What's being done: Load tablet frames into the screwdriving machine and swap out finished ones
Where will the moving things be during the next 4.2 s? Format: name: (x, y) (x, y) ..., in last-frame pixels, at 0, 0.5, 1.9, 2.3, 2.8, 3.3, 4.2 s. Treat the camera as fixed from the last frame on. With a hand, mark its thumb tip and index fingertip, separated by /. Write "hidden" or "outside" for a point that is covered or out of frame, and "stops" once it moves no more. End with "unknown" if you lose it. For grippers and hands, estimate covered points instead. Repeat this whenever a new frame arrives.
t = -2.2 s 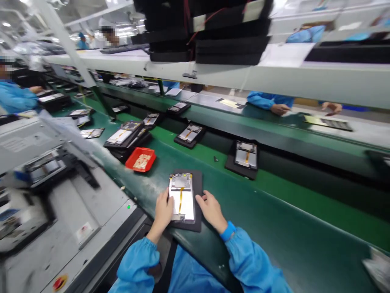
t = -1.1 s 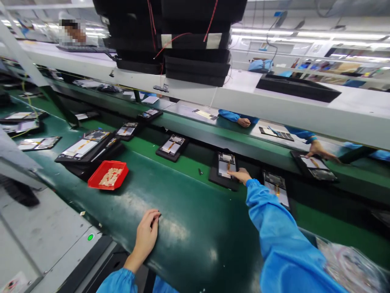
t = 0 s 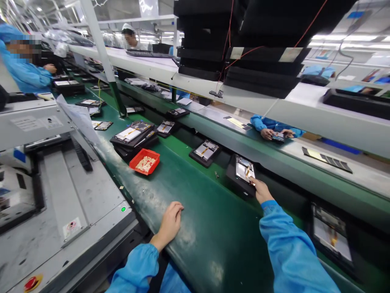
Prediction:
open tablet frame with orange ribbon: (245, 171) (203, 194) (186, 198) stops
black foam pad: (235, 177) (194, 218) (163, 204) stops
left hand: (179, 211)/(184, 211) (173, 219)/(172, 191) (165, 219)/(168, 219) (169, 222)/(174, 225) (170, 225)/(173, 227) (168, 224)/(173, 227) (165, 218)/(169, 220)
right hand: (246, 175)/(249, 177) (212, 204)/(209, 194) (168, 224)/(169, 221) (173, 221)/(173, 219) (172, 225)/(174, 223) (172, 224)/(173, 225) (169, 216)/(170, 216)

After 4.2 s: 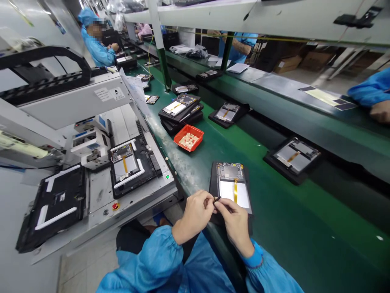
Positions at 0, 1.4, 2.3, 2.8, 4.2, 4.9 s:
left hand: (209, 201)/(213, 204) (181, 139)/(185, 139) (206, 205)/(207, 209) (226, 224)/(234, 215) (223, 221)/(234, 213) (231, 204)/(226, 198)
right hand: (215, 202)/(215, 201) (246, 197)/(247, 199) (246, 218)/(239, 216) (247, 222)/(239, 216) (256, 217)/(246, 205) (254, 203)/(251, 197)

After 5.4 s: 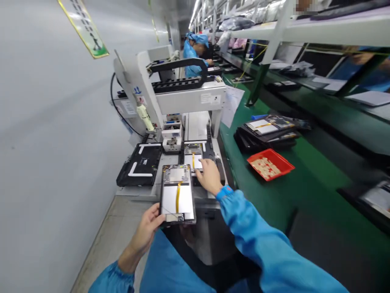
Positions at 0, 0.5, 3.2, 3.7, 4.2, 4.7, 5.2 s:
open tablet frame with orange ribbon: (178, 194) (162, 178) hidden hidden hidden hidden hidden
left hand: (168, 214)/(170, 205) (154, 193)/(156, 187) outside unknown
right hand: (199, 170)/(200, 161) (183, 154)/(186, 147) unknown

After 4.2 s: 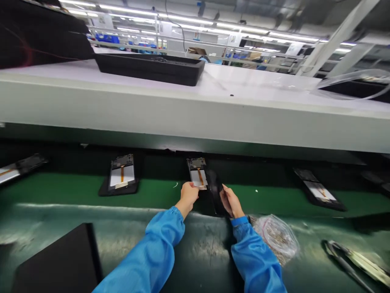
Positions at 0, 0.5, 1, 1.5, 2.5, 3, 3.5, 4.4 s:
open tablet frame with orange ribbon: (216, 194) (217, 192) (207, 156) hidden hidden hidden hidden hidden
open tablet frame with orange ribbon: (197, 173) (200, 168) (120, 203) outside outside stops
left hand: (201, 187)/(197, 183) (197, 173)/(197, 176) (105, 224)/(111, 224) outside outside outside outside outside
right hand: (221, 187)/(219, 185) (226, 186)/(222, 182) (208, 156)/(209, 155) (61, 279)/(75, 257) outside outside outside outside

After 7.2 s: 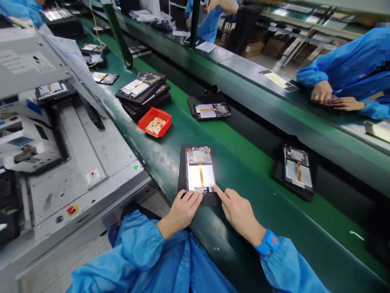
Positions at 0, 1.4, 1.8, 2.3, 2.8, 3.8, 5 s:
open tablet frame with orange ribbon: (52, 90) (52, 90) (52, 90) (52, 90) (52, 90) (52, 90) (75, 146)
open tablet frame with orange ribbon: (200, 169) (194, 170) (195, 170) (136, 219) (65, 260) (82, 242) (40, 242)
left hand: (197, 204)/(202, 195) (176, 182)/(175, 176) (192, 183)/(190, 186) (117, 248)/(131, 234) outside/(63, 276) outside/(71, 263) (6, 263)/(26, 255)
right hand: (222, 202)/(212, 189) (215, 189)/(210, 181) (212, 188)/(206, 182) (154, 116)/(149, 116) (136, 169)/(133, 168) (74, 236)/(84, 223) (60, 167)/(57, 168)

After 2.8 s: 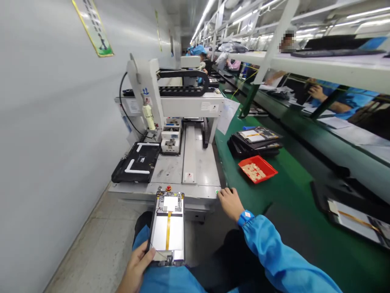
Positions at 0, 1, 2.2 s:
open tablet frame with orange ribbon: (211, 123) (211, 123) (189, 152)
open tablet frame with orange ribbon: (168, 228) (181, 226) (155, 200)
left hand: (155, 245)/(160, 238) (163, 242)/(173, 235) (145, 200)/(145, 202)
right hand: (222, 197)/(217, 194) (192, 220)/(188, 213) (179, 162)/(176, 161)

